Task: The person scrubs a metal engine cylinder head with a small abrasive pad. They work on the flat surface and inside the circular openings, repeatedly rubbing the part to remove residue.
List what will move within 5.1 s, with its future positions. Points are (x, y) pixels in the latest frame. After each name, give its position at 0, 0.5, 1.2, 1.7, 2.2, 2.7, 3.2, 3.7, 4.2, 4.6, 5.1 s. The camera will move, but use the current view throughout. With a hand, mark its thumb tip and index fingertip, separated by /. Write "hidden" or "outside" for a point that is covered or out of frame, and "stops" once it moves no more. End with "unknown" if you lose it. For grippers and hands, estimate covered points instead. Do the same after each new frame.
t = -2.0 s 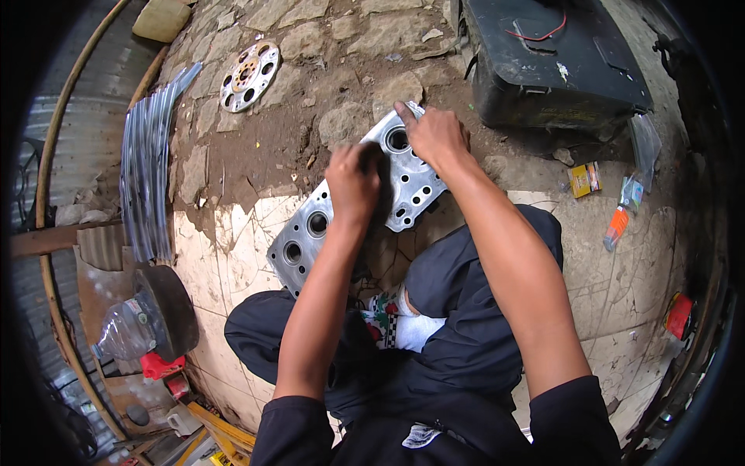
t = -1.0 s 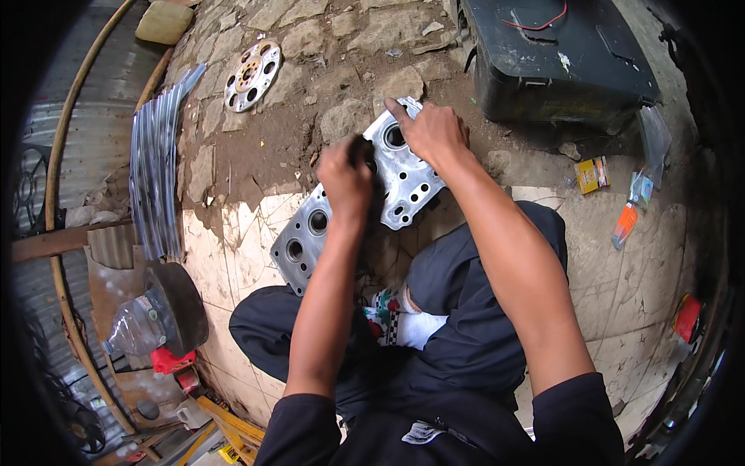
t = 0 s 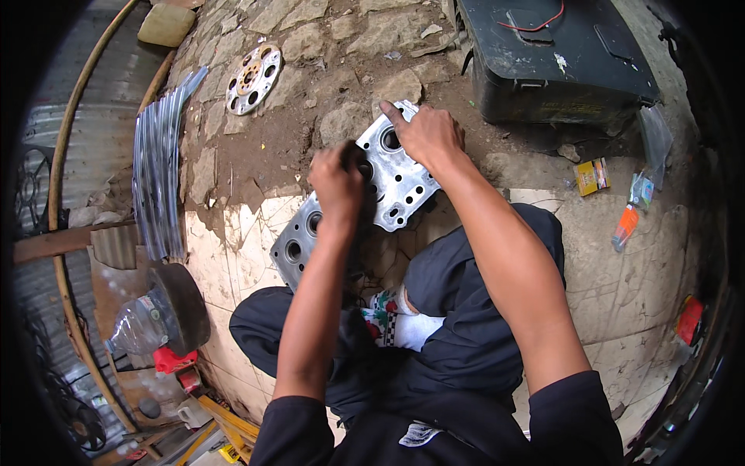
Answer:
small dark abrasive pad: (350, 154) (352, 147) (361, 147) (357, 144) (352, 145) (355, 146) (382, 183) (298, 207) (331, 170) (347, 172) (365, 167)
left hand: (356, 153)/(355, 143) (355, 148)/(355, 139) (361, 148)/(360, 138) (362, 149)/(359, 139) (354, 149)/(351, 138) (361, 149)/(360, 142) (372, 181)/(371, 169) (307, 201)/(300, 191) (343, 161)/(339, 152) (361, 169)/(345, 151) (365, 171)/(359, 163)
right hand: (380, 103)/(421, 128) (381, 100)/(422, 126) (381, 102)/(420, 130) (380, 101)/(421, 130) (382, 102)/(424, 129) (383, 103)/(427, 127) (391, 102)/(429, 125) (398, 101)/(437, 119) (390, 117)/(413, 97) (352, 165)/(359, 153) (357, 155)/(373, 135)

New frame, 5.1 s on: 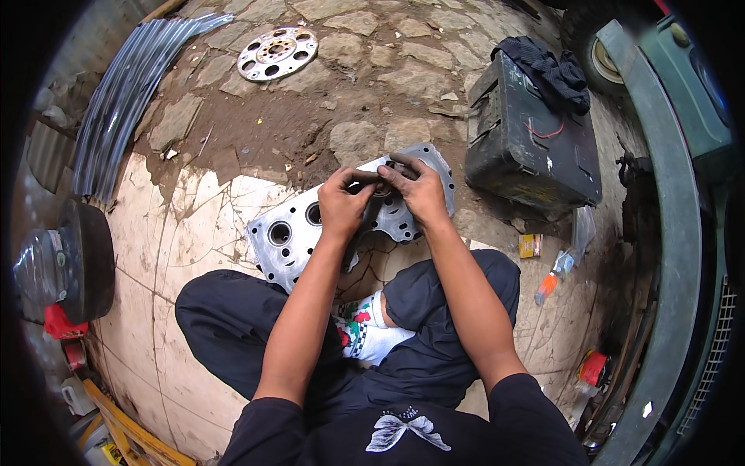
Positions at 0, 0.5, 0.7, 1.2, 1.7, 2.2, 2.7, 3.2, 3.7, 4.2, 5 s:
metal engine cylinder head: (349, 210) (347, 208) (349, 208) (347, 225) (349, 225) (352, 230) (354, 238) (354, 231) (354, 230) (354, 230) (352, 224)
small dark abrasive pad: (375, 183) (423, 167) (421, 173) (408, 160) (419, 180) (424, 177) (421, 164) (429, 188) (425, 181) (415, 154) (403, 159)
left hand: (374, 186)/(372, 178) (362, 173)/(346, 159) (374, 180)/(346, 168) (373, 188)/(353, 175) (375, 189)/(353, 174) (379, 192)/(356, 174) (386, 200)/(361, 179) (382, 191)/(360, 178) (371, 185)/(361, 183) stops
right hand: (380, 170)/(388, 159) (411, 163)/(412, 155) (412, 177)/(413, 163) (402, 164)/(405, 157) (408, 176)/(412, 170) (413, 177)/(417, 169) (416, 170)/(419, 162) (419, 186)/(423, 179) (414, 177)/(420, 173) (407, 158)/(414, 154) (394, 163)/(405, 159)

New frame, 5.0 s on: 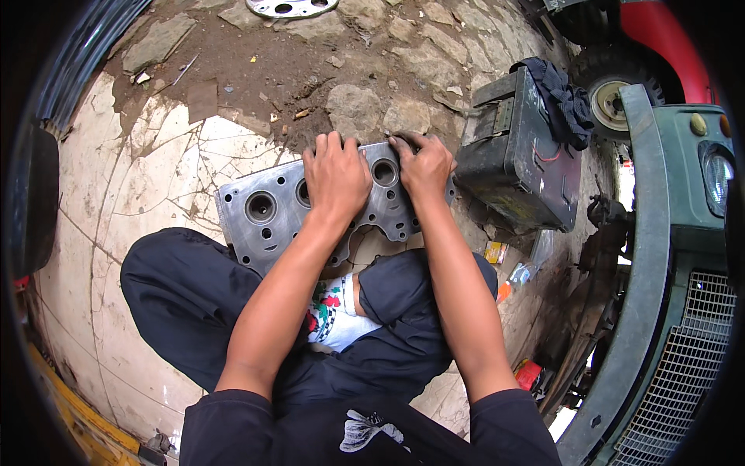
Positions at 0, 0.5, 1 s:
small dark abrasive pad: (404, 141) (416, 176) (415, 169)
right hand: (394, 143)/(404, 141) (402, 166)/(413, 161) (399, 157)/(411, 157)

